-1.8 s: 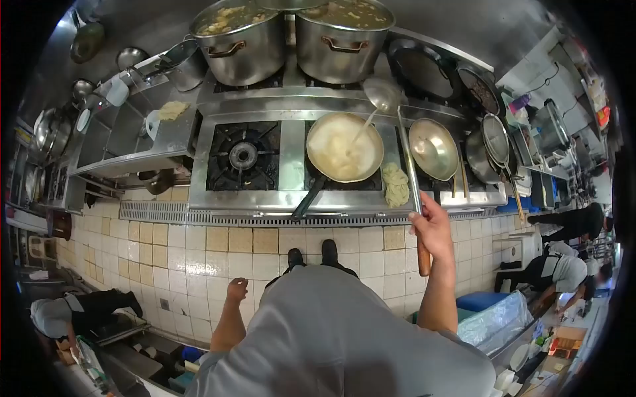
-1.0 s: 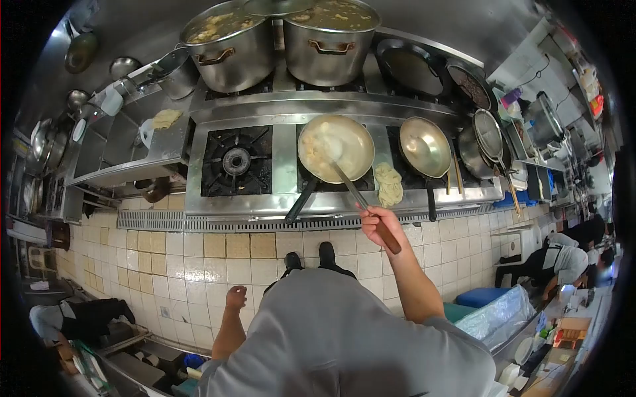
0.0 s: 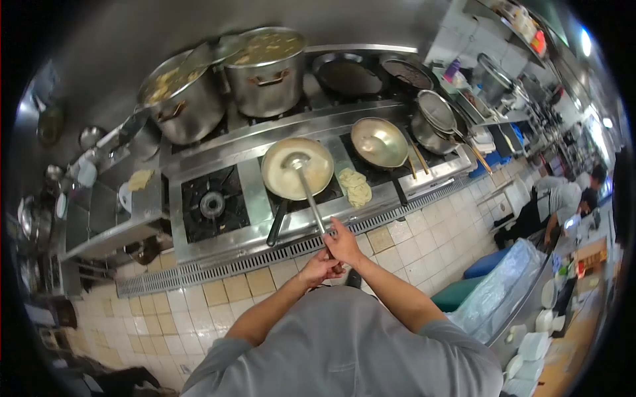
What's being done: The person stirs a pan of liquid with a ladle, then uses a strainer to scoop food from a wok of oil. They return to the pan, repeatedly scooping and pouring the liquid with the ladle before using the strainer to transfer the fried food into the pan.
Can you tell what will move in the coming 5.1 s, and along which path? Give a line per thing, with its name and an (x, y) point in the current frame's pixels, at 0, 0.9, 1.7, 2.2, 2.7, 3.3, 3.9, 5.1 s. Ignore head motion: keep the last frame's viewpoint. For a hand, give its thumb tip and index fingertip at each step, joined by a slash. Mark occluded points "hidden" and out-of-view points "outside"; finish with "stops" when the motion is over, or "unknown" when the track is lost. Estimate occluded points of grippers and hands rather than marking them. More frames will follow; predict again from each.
fine mesh strainer with wooden handle: (450, 126) (450, 126) (450, 126) (451, 127) (459, 73) (433, 74) (425, 70) (428, 80)
left hand: (338, 259)/(339, 253) (332, 284)/(323, 286) (387, 236)/(386, 237) (391, 244)/(386, 244) (414, 221)/(407, 223) (415, 257)/(413, 256) (425, 240)/(421, 243) (431, 235)/(426, 237)
right hand: (327, 235)/(333, 217) (451, 271)/(450, 269) (500, 176)/(503, 173) (475, 156)/(473, 160) (485, 104)/(482, 97) (454, 95)/(452, 96) (452, 91)/(449, 90) (466, 92)/(463, 92)

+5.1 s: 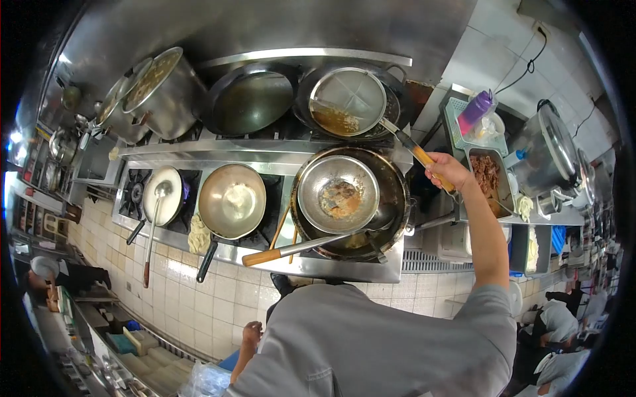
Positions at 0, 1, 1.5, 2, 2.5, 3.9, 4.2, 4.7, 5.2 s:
fine mesh strainer with wooden handle: (378, 118) (357, 215) (335, 226) (333, 225) (352, 230) (407, 109) (396, 118) (360, 125) (318, 121)
left hand: (261, 323)/(261, 320) (239, 295)/(239, 294) (231, 287)/(231, 286) (235, 290)/(235, 290) (237, 287)/(237, 285) (260, 321)/(259, 319) (255, 309)/(255, 307) (241, 318)/(242, 317) (224, 314)/(225, 313)
right hand: (427, 166)/(422, 164) (406, 306)/(411, 287) (368, 320)/(376, 299) (365, 322)/(375, 300) (375, 328)/(384, 307) (442, 160)/(440, 156) (427, 174)/(424, 170) (370, 184)/(369, 184) (309, 167)/(307, 171)

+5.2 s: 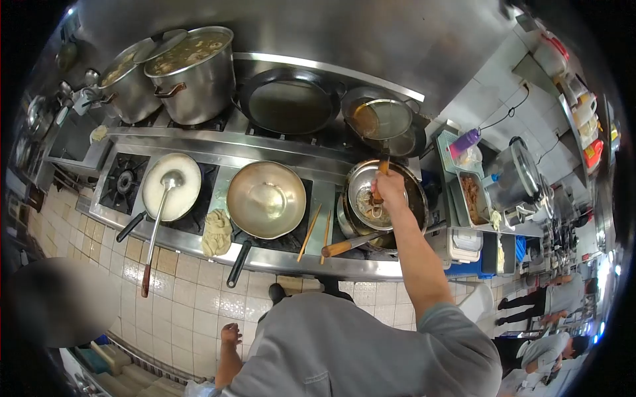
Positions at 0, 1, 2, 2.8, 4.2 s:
fine mesh strainer with wooden handle: (385, 136) (429, 162) (399, 215) (407, 213) (383, 222)
left hand: (237, 324)/(235, 324) (229, 311)/(228, 309) (313, 342)/(307, 337) (281, 368)/(275, 366) (180, 367)/(178, 366)
right hand: (378, 171)/(375, 175) (427, 209)/(423, 207) (415, 288)/(421, 273) (410, 291)/(418, 276) (170, 297)/(172, 295)

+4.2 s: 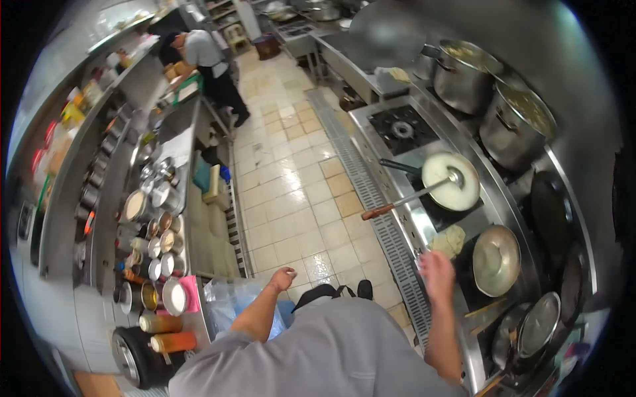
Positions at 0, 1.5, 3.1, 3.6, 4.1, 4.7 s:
long metal ladle with wooden handle: (414, 196) (452, 214) (442, 192) (451, 198) (451, 201) (425, 191)
left hand: (297, 277)/(294, 273) (404, 171)/(401, 169) (320, 162)/(343, 165) (337, 155)/(344, 168) stops
right hand: (428, 255)/(425, 254) (424, 229)/(425, 229) (427, 193)/(427, 194) (427, 194)/(438, 197) (432, 204)/(448, 204) (421, 189)/(419, 191)

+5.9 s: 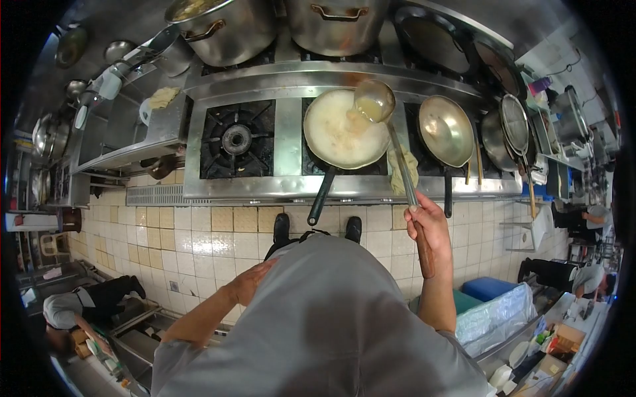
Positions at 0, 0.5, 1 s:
left hand: (266, 268)/(280, 262) (269, 282)/(278, 263) (274, 272)/(280, 253)
right hand: (412, 207)/(409, 190) (400, 206)/(406, 182) (398, 202)/(407, 183)

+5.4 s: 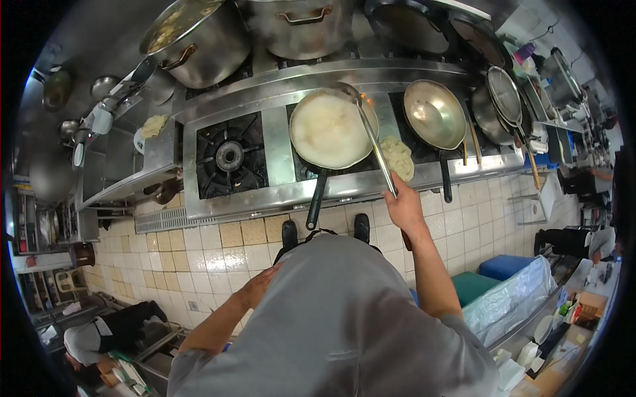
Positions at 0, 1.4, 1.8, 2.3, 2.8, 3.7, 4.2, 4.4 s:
long metal ladle with wooden handle: (379, 156) (373, 176) (376, 157) (369, 153) (350, 183) (386, 161) (385, 159) (372, 156)
right hand: (387, 193)/(391, 173) (385, 207)/(380, 197) (391, 202)/(387, 183) (377, 185)/(378, 166) (369, 199)/(359, 198) (397, 201)/(391, 185) (391, 193)/(394, 169) (379, 189)/(382, 170)

